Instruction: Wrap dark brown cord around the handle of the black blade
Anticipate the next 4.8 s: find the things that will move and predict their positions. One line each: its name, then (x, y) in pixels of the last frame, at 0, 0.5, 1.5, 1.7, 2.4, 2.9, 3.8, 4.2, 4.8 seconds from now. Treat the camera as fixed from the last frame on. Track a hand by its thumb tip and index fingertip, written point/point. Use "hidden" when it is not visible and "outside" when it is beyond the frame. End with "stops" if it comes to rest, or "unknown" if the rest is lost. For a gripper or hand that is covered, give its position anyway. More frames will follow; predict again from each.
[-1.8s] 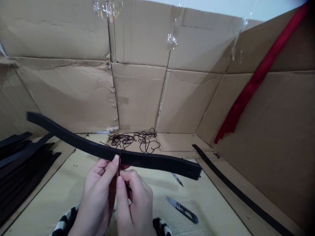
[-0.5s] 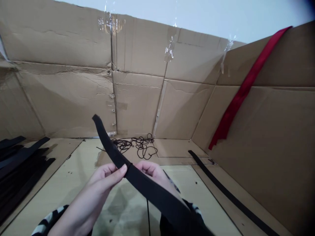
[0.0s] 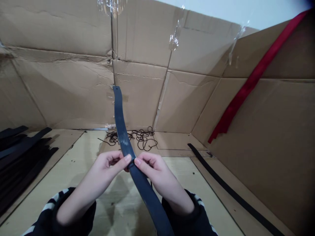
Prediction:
black curved blade: (132, 164) (136, 165) (137, 165) (134, 165) (125, 169) (119, 153) (128, 165) (128, 183) (115, 154)
dark brown cord: (132, 164) (136, 165) (135, 165) (135, 165) (127, 170) (120, 165) (129, 166) (135, 181) (135, 163)
left hand: (134, 155)/(133, 168) (133, 168)/(132, 168) (127, 168)/(132, 168) (123, 159)/(125, 157) (131, 166)/(126, 147) (122, 149)/(108, 147) (129, 153)/(120, 152) (136, 174)/(125, 151) (128, 161)/(117, 152)
right hand: (131, 157)/(133, 170) (137, 156)/(136, 170) (138, 156)/(141, 172) (136, 157)/(135, 173) (129, 163)/(127, 176) (114, 174)/(107, 187) (126, 169)/(128, 174) (132, 178)/(134, 187) (130, 161)/(129, 170)

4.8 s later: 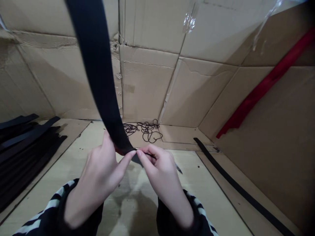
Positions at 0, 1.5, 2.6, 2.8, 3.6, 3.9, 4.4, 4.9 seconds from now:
black curved blade: (123, 144) (135, 156) (100, 157) (94, 159) (92, 148) (86, 150) (93, 150) (98, 156)
dark brown cord: (143, 153) (136, 158) (120, 169) (121, 166) (120, 164) (118, 162) (118, 161) (120, 160)
left hand: (136, 151)/(125, 142) (137, 148)/(122, 123) (95, 128)/(89, 155) (86, 128)/(89, 164) (99, 122)/(97, 161) (79, 109)/(83, 148) (77, 119)/(95, 157) (37, 142)/(83, 156)
right hand: (138, 151)/(137, 160) (141, 147)/(128, 171) (114, 172)/(117, 172) (123, 165)/(119, 173) (123, 163)/(118, 170) (128, 163)/(123, 173) (120, 163)/(117, 174) (118, 162)/(120, 170)

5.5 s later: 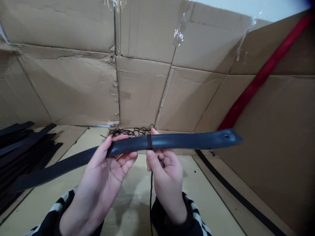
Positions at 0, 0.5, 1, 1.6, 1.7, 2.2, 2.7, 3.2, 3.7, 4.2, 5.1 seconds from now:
black curved blade: (143, 143) (166, 148) (159, 153) (155, 159) (155, 159) (152, 167) (153, 158) (155, 160) (159, 167) (152, 158) (150, 155)
dark brown cord: (150, 146) (163, 150) (161, 155) (159, 151) (160, 151) (159, 158) (159, 152) (161, 152) (166, 160) (160, 151) (158, 147)
left hand: (114, 138)/(123, 136) (151, 187)/(160, 186) (149, 165)/(153, 142) (154, 165)/(162, 155) (153, 164)/(161, 155) (145, 162)/(163, 162) (154, 164)/(154, 178) (149, 160)/(158, 174) (149, 164)/(161, 178) (148, 167)/(147, 149) (150, 159)/(146, 145)
right hand: (144, 150)/(146, 146) (158, 154)/(159, 156) (158, 158)/(154, 148) (165, 153)/(162, 150) (166, 153)/(163, 151) (160, 160)/(147, 144) (159, 151)/(160, 155) (161, 155)/(153, 155) (161, 162)/(155, 149) (165, 154)/(166, 164) (161, 152)/(160, 154)

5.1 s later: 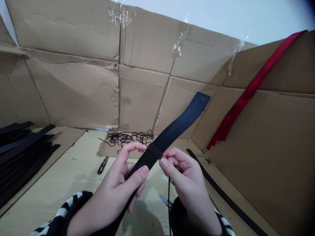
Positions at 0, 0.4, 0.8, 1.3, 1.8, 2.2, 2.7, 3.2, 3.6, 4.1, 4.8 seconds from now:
black curved blade: (148, 159) (154, 166) (158, 165) (156, 169) (151, 156) (150, 155) (155, 167) (158, 162) (156, 165) (155, 158) (157, 166)
dark brown cord: (155, 151) (162, 158) (165, 152) (162, 160) (157, 150) (156, 149) (163, 159) (166, 151) (164, 154) (163, 151) (167, 157)
left hand: (147, 162)/(144, 149) (148, 170)/(153, 155) (151, 165)/(150, 182) (155, 174)/(154, 198) (149, 161)/(147, 168) (147, 158)/(146, 171) (146, 164)/(149, 196) (153, 167)/(150, 182) (151, 169)/(146, 193) (151, 164)/(148, 181) (150, 164)/(153, 194)
right hand: (158, 156)/(157, 159) (159, 160)/(154, 147) (160, 155)/(160, 155) (160, 158)/(161, 160) (160, 154)/(160, 160) (157, 151)/(159, 161) (158, 162)/(150, 147) (163, 151)/(169, 161) (164, 154)/(157, 147) (162, 151)/(163, 158) (165, 160)/(156, 146)

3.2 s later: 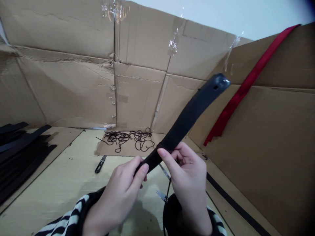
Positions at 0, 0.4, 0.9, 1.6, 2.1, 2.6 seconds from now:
black curved blade: (154, 159) (151, 161) (151, 155) (152, 162) (149, 158) (148, 179)
dark brown cord: (161, 147) (159, 151) (158, 147) (161, 153) (158, 148) (158, 166)
left hand: (149, 163)/(146, 179) (147, 166)/(142, 189) (147, 161)/(144, 178) (145, 161)/(148, 190) (143, 158)/(147, 180) (141, 184)/(154, 206)
right hand: (159, 147)/(164, 157) (159, 150)/(152, 144) (157, 147)/(159, 155) (159, 156)/(151, 142) (156, 150)/(154, 155) (152, 164)/(153, 161)

